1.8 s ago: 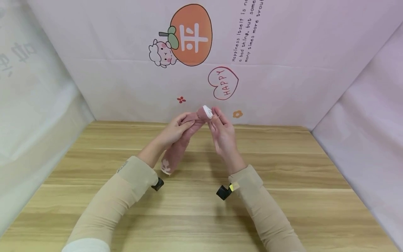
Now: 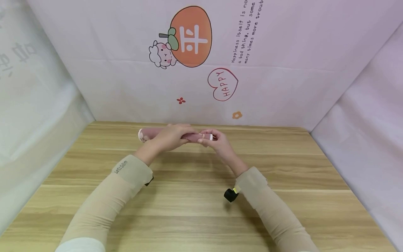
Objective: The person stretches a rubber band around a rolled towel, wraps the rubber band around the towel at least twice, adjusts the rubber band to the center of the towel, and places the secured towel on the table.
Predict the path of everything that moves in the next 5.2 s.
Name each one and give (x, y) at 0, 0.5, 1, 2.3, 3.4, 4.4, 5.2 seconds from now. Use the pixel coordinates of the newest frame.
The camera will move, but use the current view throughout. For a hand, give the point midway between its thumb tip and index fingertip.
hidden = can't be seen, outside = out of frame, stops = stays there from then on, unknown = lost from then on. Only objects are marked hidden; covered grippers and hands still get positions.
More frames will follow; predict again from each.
rolled pink towel: (176, 136) (177, 138) (178, 139) (179, 141) (182, 151) (184, 155) (185, 156)
thin yellowish rubber band: (201, 137) (202, 136) (203, 136) (203, 137) (204, 142) (206, 146) (206, 147)
left hand: (200, 139) (202, 137) (203, 136) (202, 138) (205, 139) (207, 148) (209, 148)
right hand: (203, 137) (207, 135) (209, 133) (211, 135) (212, 139) (212, 143) (213, 143)

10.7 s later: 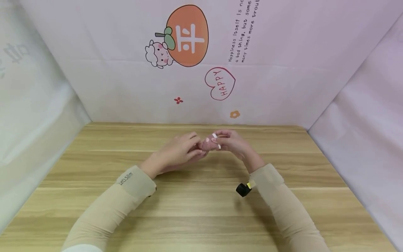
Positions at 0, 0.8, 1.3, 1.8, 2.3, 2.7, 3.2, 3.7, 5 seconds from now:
rolled pink towel: (185, 159) (189, 151) (187, 153) (188, 152) (189, 153) (189, 154) (189, 157) stops
left hand: (205, 151) (201, 150) (205, 147) (210, 145) (210, 145) (210, 146) (209, 148) (209, 150) (212, 146)

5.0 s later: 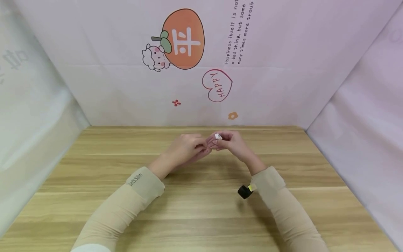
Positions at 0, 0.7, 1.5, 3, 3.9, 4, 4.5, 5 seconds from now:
rolled pink towel: (189, 159) (187, 158) (189, 162) (191, 154) (192, 152) (192, 151) (192, 156) (191, 158)
left hand: (210, 148) (208, 151) (203, 154) (200, 151) (207, 145) (208, 145) (212, 147) (211, 148)

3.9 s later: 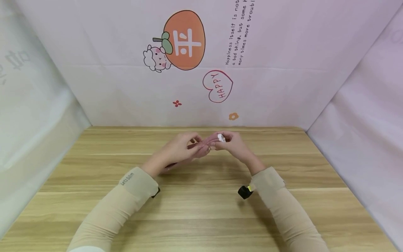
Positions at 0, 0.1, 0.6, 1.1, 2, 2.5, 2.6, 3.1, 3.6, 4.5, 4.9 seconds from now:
rolled pink towel: (192, 153) (193, 151) (192, 157) (192, 158) stops
left hand: (207, 146) (208, 146) (212, 147) (212, 148) (210, 151) (212, 150) (212, 151) (211, 149) (206, 150) (204, 153) (206, 154)

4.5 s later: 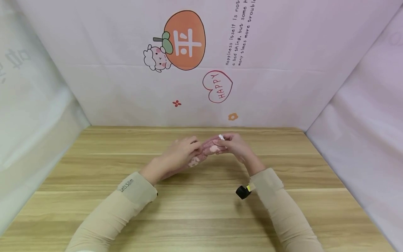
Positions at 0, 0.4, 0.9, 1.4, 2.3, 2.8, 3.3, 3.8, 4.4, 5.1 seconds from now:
rolled pink towel: (192, 160) (193, 161) (192, 153) (193, 152) (191, 154) (193, 157) (194, 159) stops
left hand: (203, 153) (205, 154) (201, 152) (201, 152) (203, 146) (209, 147) (209, 151) (208, 152) (201, 152) (203, 155)

